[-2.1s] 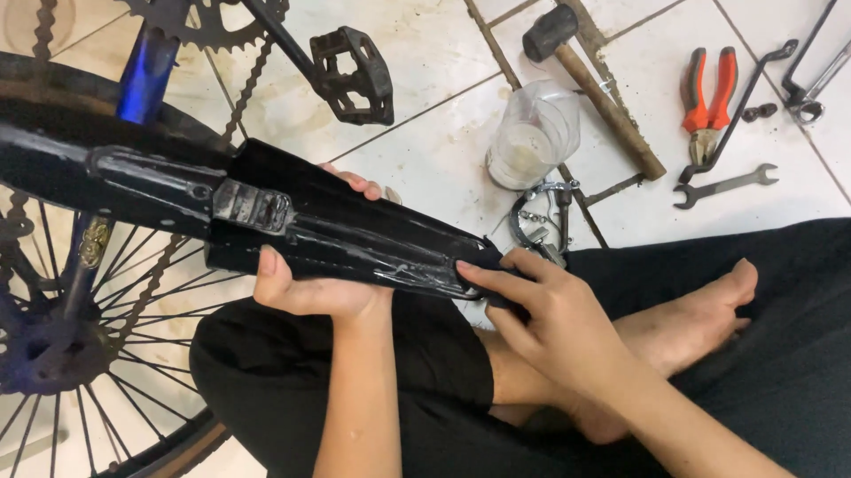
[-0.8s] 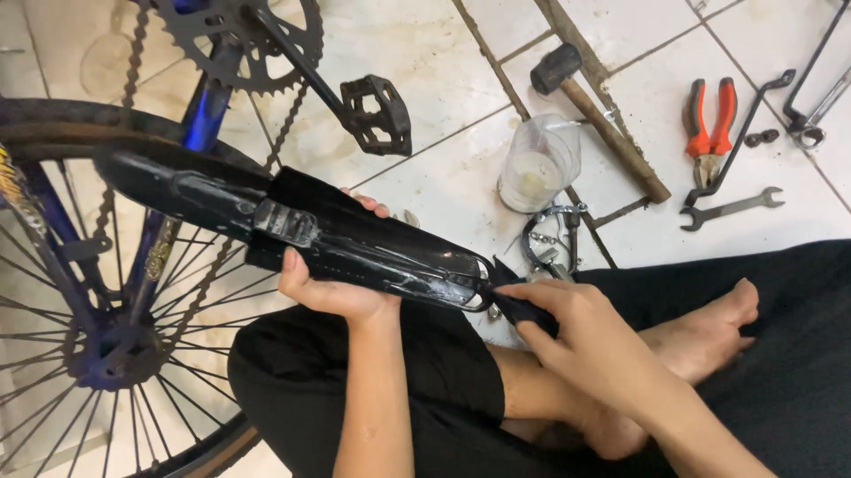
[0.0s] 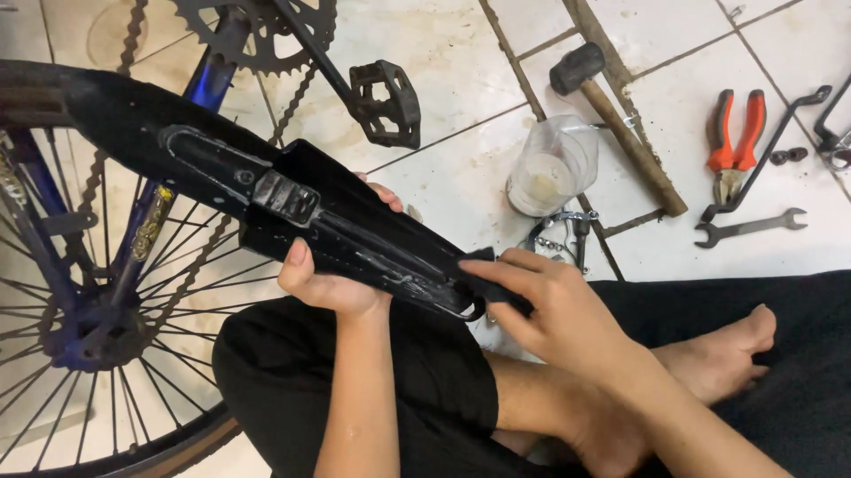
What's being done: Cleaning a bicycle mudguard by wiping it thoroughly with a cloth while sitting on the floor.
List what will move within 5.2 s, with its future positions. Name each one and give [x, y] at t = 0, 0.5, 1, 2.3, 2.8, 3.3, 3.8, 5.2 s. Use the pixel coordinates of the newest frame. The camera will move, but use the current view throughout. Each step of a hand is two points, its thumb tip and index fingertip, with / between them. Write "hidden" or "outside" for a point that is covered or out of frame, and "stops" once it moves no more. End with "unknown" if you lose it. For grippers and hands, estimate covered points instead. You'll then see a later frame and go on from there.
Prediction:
black plastic bicycle mudguard: [303, 207] [307, 198] [298, 202] [295, 210] [288, 224] [275, 225] [287, 216] [413, 208]
dark navy cloth: [495, 289] [476, 291] [490, 286] [504, 289] [495, 288] [507, 275] [517, 271] [428, 294]
left hand: [295, 249]/[359, 178] [311, 251]/[364, 168] [305, 259]/[332, 168] [300, 262]/[331, 167] [307, 276]/[309, 182] [279, 270]/[303, 178] [282, 266]/[314, 174] [386, 222]/[455, 202]
right hand: [493, 305]/[464, 274] [485, 316]/[452, 275] [489, 307]/[462, 268] [499, 309]/[468, 281] [485, 300]/[459, 272] [495, 289]/[472, 264] [506, 283]/[484, 255] [444, 314]/[418, 280]

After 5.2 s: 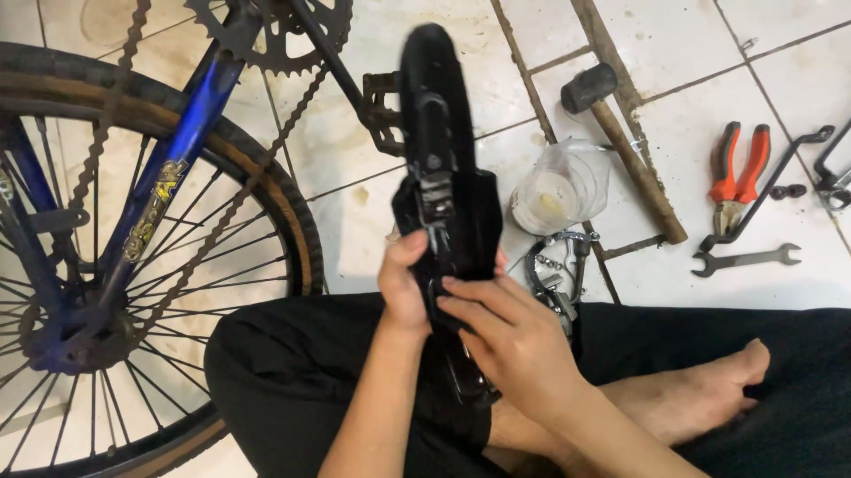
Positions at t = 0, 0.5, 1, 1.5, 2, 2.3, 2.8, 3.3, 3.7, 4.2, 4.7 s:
black plastic bicycle mudguard: [441, 226] [477, 229] [466, 226] [497, 227] [498, 234] [497, 235] [487, 227] [465, 223] [472, 222] [439, 220] [438, 211]
dark navy cloth: [452, 313] [470, 320] [488, 341] [502, 283] [500, 292] [506, 315] [509, 278] [473, 321] [505, 324] [480, 329] [486, 295]
left hand: [413, 238]/[483, 222] [452, 247]/[490, 221] [436, 233]/[502, 225] [490, 246]/[499, 214] [486, 261]/[500, 225] [467, 251]/[495, 225] [456, 245]/[486, 233] [431, 234]/[511, 203] [443, 235]/[520, 227] [424, 246]/[484, 205] [434, 261]/[450, 187]
right hand: [467, 334]/[443, 300] [475, 335]/[458, 305] [485, 356]/[461, 322] [478, 268]/[468, 259] [482, 278]/[473, 262] [487, 319]/[483, 295] [501, 295]/[502, 245] [472, 338]/[460, 300] [504, 338]/[490, 302] [493, 350]/[474, 314] [480, 310]/[458, 272]

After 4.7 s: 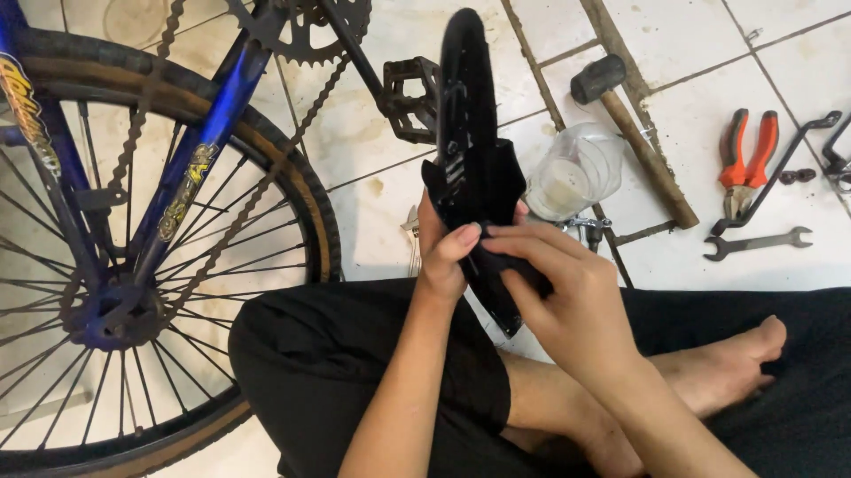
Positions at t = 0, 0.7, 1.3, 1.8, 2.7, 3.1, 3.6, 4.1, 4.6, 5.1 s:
black plastic bicycle mudguard: [472, 189] [433, 188] [434, 192] [461, 197] [460, 212] [484, 208] [500, 215] [504, 244] [525, 266] [514, 274]
dark navy cloth: [519, 268] [536, 293] [481, 288] [444, 230] [470, 254] [480, 209] [496, 275] [607, 261] [607, 261] [557, 291]
left hand: [470, 235]/[483, 167] [441, 237]/[459, 181] [413, 226]/[463, 141] [405, 206]/[478, 132] [420, 220]/[462, 196] [439, 219]/[484, 194] [475, 224]/[490, 182] [468, 231]/[529, 239] [506, 286]/[543, 235] [501, 302]/[531, 235]
right hand: [512, 283]/[492, 246] [529, 294]/[511, 281] [497, 307]/[475, 284] [456, 244]/[435, 213] [487, 284]/[465, 243] [489, 232]/[477, 188] [495, 289]/[484, 250] [595, 282]/[580, 235] [610, 262]/[591, 224] [567, 314]/[544, 278]

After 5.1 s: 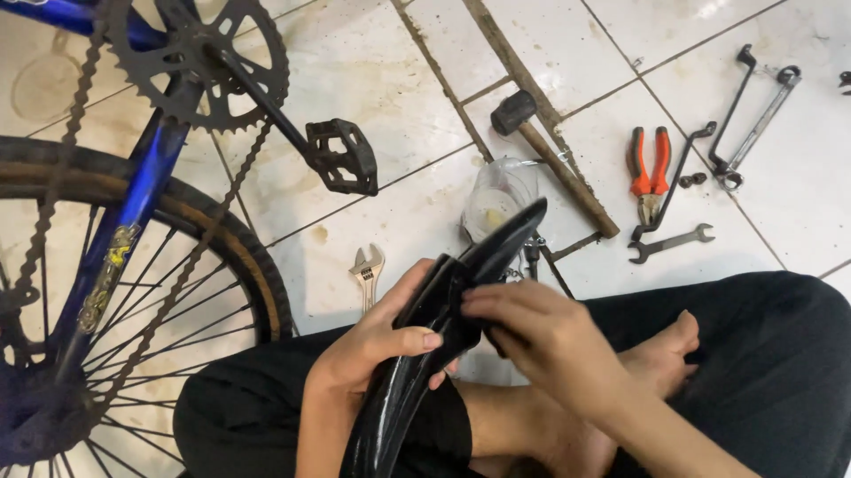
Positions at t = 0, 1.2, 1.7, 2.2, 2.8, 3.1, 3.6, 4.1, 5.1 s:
black plastic bicycle mudguard: [441, 308] [499, 311] [508, 313] [508, 305] [490, 279] [494, 279] [496, 278] [494, 256] [363, 225]
dark navy cloth: [484, 319] [569, 282] [542, 290] [540, 286] [529, 286] [495, 332] [505, 308] [498, 318] [489, 351]
left hand: [427, 340]/[457, 266] [470, 314]/[509, 318] [502, 360]/[503, 312] [524, 327]/[526, 239] [482, 323]/[495, 213] [484, 327]/[496, 217] [487, 332]/[497, 219] [470, 305]/[472, 221] [380, 276]/[395, 216]
right hand: [497, 339]/[469, 308] [565, 294]/[546, 255] [543, 304]/[529, 267] [531, 293]/[532, 265] [529, 304]/[522, 262] [499, 342]/[482, 308] [504, 322]/[499, 290] [506, 333]/[488, 295] [495, 375]/[468, 339]

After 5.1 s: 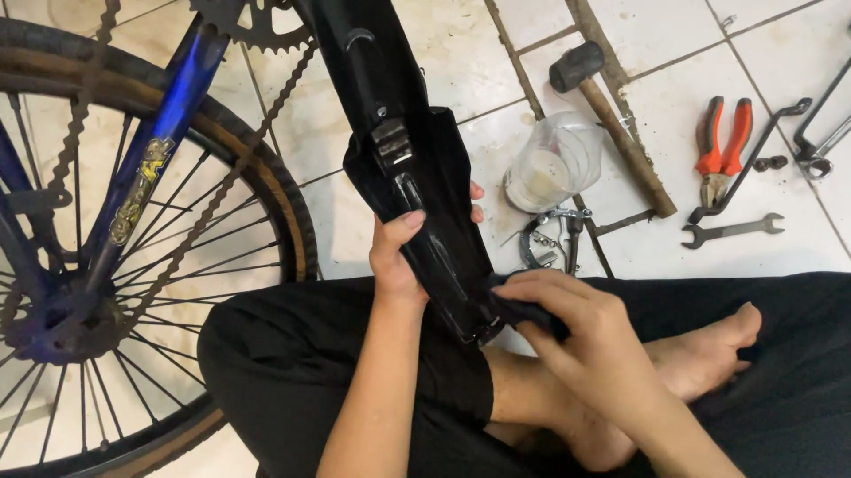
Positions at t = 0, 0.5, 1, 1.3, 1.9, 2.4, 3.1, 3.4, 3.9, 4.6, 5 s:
black plastic bicycle mudguard: [402, 165] [384, 172] [445, 184] [462, 195] [480, 207] [486, 192] [474, 188] [479, 186] [488, 184] [498, 184] [505, 192]
dark navy cloth: [524, 312] [484, 340] [509, 234] [454, 191] [503, 211] [494, 219] [485, 211] [485, 209] [501, 196] [525, 211] [520, 205]
left hand: [415, 222]/[435, 159] [406, 227]/[414, 163] [416, 221]/[438, 172] [429, 218]/[427, 163] [459, 234]/[458, 166] [473, 234]/[457, 163] [460, 226]/[446, 166] [462, 221]/[443, 163] [470, 216]/[443, 162] [480, 225]/[475, 166] [492, 226]/[484, 171]
right hand: [527, 338]/[503, 298] [487, 362]/[462, 330] [505, 253]/[488, 196] [456, 201]/[444, 171] [498, 229]/[496, 187] [490, 237]/[490, 200] [471, 212]/[463, 179] [471, 213]/[462, 183] [494, 203]/[485, 173] [512, 221]/[514, 190] [508, 213]/[505, 188]

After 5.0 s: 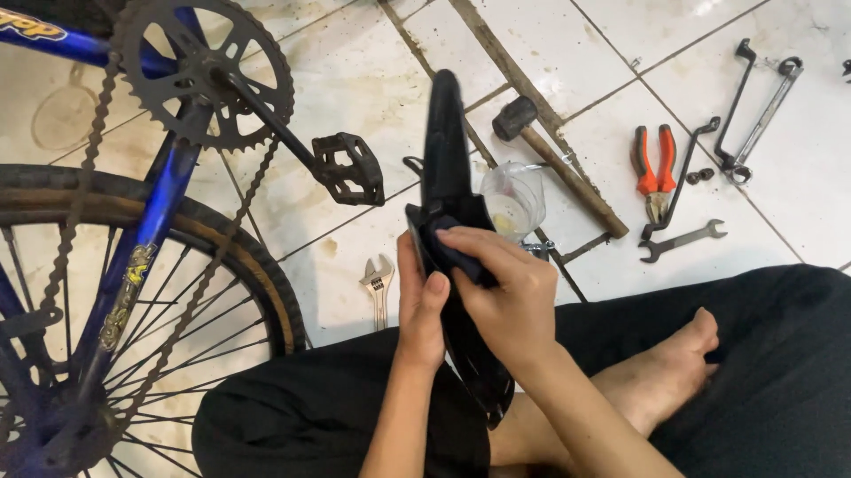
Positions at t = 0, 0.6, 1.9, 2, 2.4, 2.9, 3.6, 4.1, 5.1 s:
black plastic bicycle mudguard: [449, 242] [457, 241] [397, 230] [384, 241] [394, 242] [408, 232] [410, 239] [399, 246] [358, 247]
dark navy cloth: [460, 255] [477, 235] [475, 292] [467, 291] [432, 259] [406, 263] [422, 289] [449, 301] [447, 342]
left hand: [440, 276]/[430, 224] [449, 279]/[437, 215] [368, 262]/[405, 237] [343, 269]/[398, 205] [384, 280]/[422, 243] [377, 265]/[429, 253] [381, 266]/[426, 242] [362, 275]/[397, 241] [317, 262]/[392, 229]
right hand: [453, 262]/[442, 243] [469, 237]/[455, 212] [456, 298]/[458, 262] [447, 305]/[452, 266] [429, 288]/[411, 246] [402, 298]/[377, 260] [458, 289]/[451, 268] [435, 342]/[424, 304] [444, 380]/[429, 347]

